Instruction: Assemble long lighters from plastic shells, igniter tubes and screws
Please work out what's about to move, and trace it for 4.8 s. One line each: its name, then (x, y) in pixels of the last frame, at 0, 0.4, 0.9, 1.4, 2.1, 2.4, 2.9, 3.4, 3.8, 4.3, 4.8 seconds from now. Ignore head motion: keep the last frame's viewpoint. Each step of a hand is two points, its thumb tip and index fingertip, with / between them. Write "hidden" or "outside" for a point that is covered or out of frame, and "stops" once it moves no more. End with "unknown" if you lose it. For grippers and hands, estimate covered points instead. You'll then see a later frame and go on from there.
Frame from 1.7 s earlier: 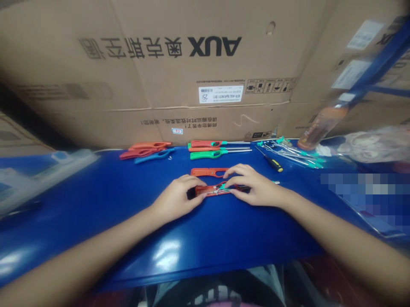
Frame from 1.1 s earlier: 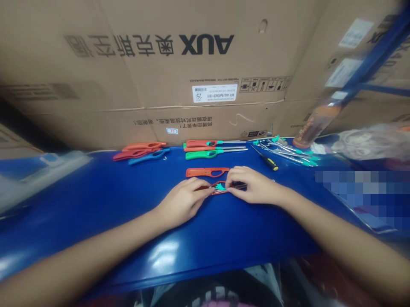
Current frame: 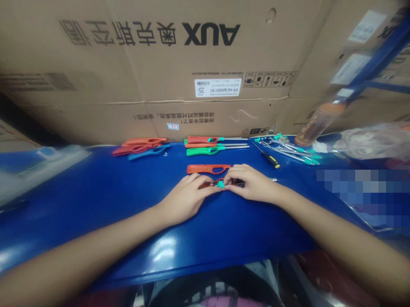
orange plastic half shell cover: (208, 169) (208, 169) (208, 169) (208, 169) (208, 169) (208, 169) (208, 169) (208, 169) (210, 172) (216, 171) (218, 182)
left hand: (207, 193)/(222, 190) (207, 193)/(223, 189) (207, 193)/(223, 189) (208, 192)/(224, 189) (209, 193)/(215, 186) (205, 192)/(208, 188) (207, 192)/(209, 190) (206, 192)/(209, 190) (205, 192)/(210, 180) (201, 181)/(210, 168) (205, 191)/(215, 176)
right hand: (227, 186)/(226, 188) (237, 184)/(232, 186) (236, 185)/(236, 188) (235, 186)/(236, 188) (239, 175)/(232, 174) (233, 192)/(216, 185) (232, 198)/(217, 190) (226, 201)/(210, 190) (234, 174)/(229, 175) (232, 167)/(232, 164) (230, 181)/(223, 179)

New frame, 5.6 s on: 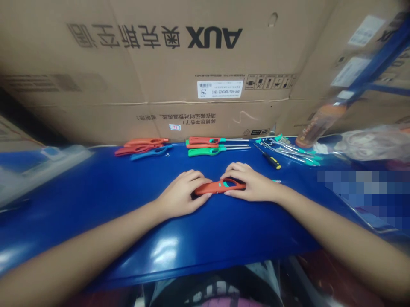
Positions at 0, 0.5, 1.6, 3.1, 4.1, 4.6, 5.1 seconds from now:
left hand: (210, 194)/(214, 184) (209, 194)/(214, 184) (208, 192)/(213, 183) (210, 193)/(213, 185) (208, 186)/(213, 178) (213, 185)/(217, 177) (214, 199)/(219, 188)
right hand: (226, 194)/(221, 183) (227, 193)/(221, 183) (227, 192)/(221, 181) (228, 191)/(220, 187) (229, 181)/(231, 182) (223, 191)/(217, 178) (226, 196)/(218, 192)

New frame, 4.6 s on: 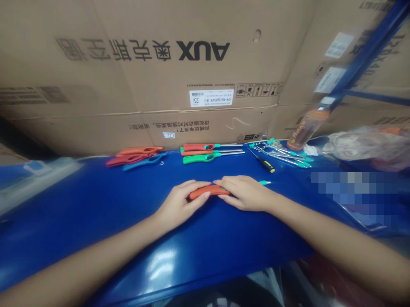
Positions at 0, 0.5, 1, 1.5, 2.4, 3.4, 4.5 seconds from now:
orange plastic half shell cover: (211, 190) (213, 199) (213, 192) (213, 189) (211, 187) (213, 194) (214, 190)
left hand: (209, 194)/(212, 184) (210, 208)/(215, 196) (208, 200)/(214, 191) (208, 199)/(213, 187) (202, 195)/(209, 185) (204, 202)/(212, 193) (164, 165)/(164, 163)
right hand: (219, 198)/(213, 185) (223, 204)/(215, 200) (225, 198)/(219, 189) (228, 187)/(230, 187) (230, 185)/(227, 180) (226, 193)/(223, 190) (260, 165)/(267, 159)

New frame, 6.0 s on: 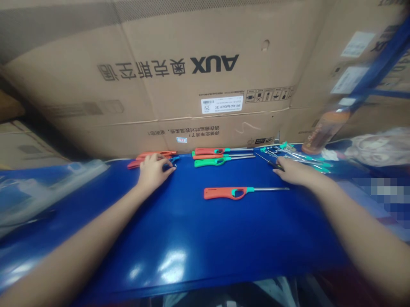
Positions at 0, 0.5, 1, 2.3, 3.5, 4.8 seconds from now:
black and yellow screwdriver: (277, 165) (278, 150) (233, 190) (240, 179) (250, 154) (234, 167)
small silver screw: hidden (193, 168) (200, 179) (210, 187) (235, 189) (214, 195)
left hand: (174, 168)/(171, 167) (193, 168)/(192, 172) (199, 177)/(199, 181) (212, 191)/(214, 189) (216, 199)/(214, 199) (217, 202)/(216, 195)
right hand: (275, 170)/(276, 169) (272, 153)/(276, 152) (237, 194)/(232, 189) (246, 172)/(241, 176) (255, 131)/(252, 149) (233, 159)/(238, 159)

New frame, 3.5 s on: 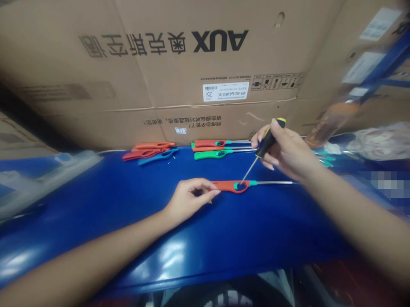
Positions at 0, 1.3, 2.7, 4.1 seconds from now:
orange long lighter body with green trigger and metal tube: (231, 186) (230, 186) (229, 187) (234, 195)
orange plastic half shell cover: (228, 186) (227, 186) (226, 186) (232, 196)
black and yellow screwdriver: (265, 145) (249, 158) (245, 148) (235, 163)
small silver screw: (242, 183) (218, 190) (227, 197) hidden
left hand: (219, 193)/(216, 193) (220, 196)/(219, 189) (216, 196)/(217, 175) (233, 206)/(233, 195)
right hand: (269, 119)/(260, 140) (241, 151)/(245, 151) (237, 161)/(251, 123) (227, 176)/(233, 147)

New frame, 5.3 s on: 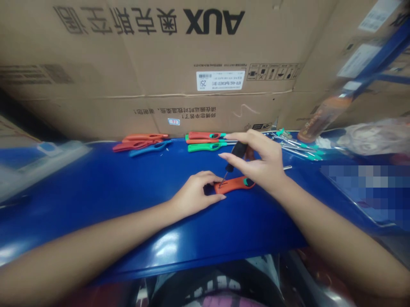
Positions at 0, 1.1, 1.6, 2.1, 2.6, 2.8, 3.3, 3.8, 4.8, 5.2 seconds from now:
black and yellow screwdriver: (235, 158) (225, 155) (224, 165) (227, 169) (223, 164) (227, 164) (220, 161) (229, 163) (223, 161) (224, 162)
right hand: (222, 154)/(219, 135) (230, 143)/(215, 134) (221, 160)/(214, 152) (228, 164)/(212, 156) (226, 156)/(209, 147) (228, 152)/(218, 143) (226, 156)/(207, 145) (219, 164)/(219, 156) (227, 154)/(210, 144) (222, 165)/(215, 156)

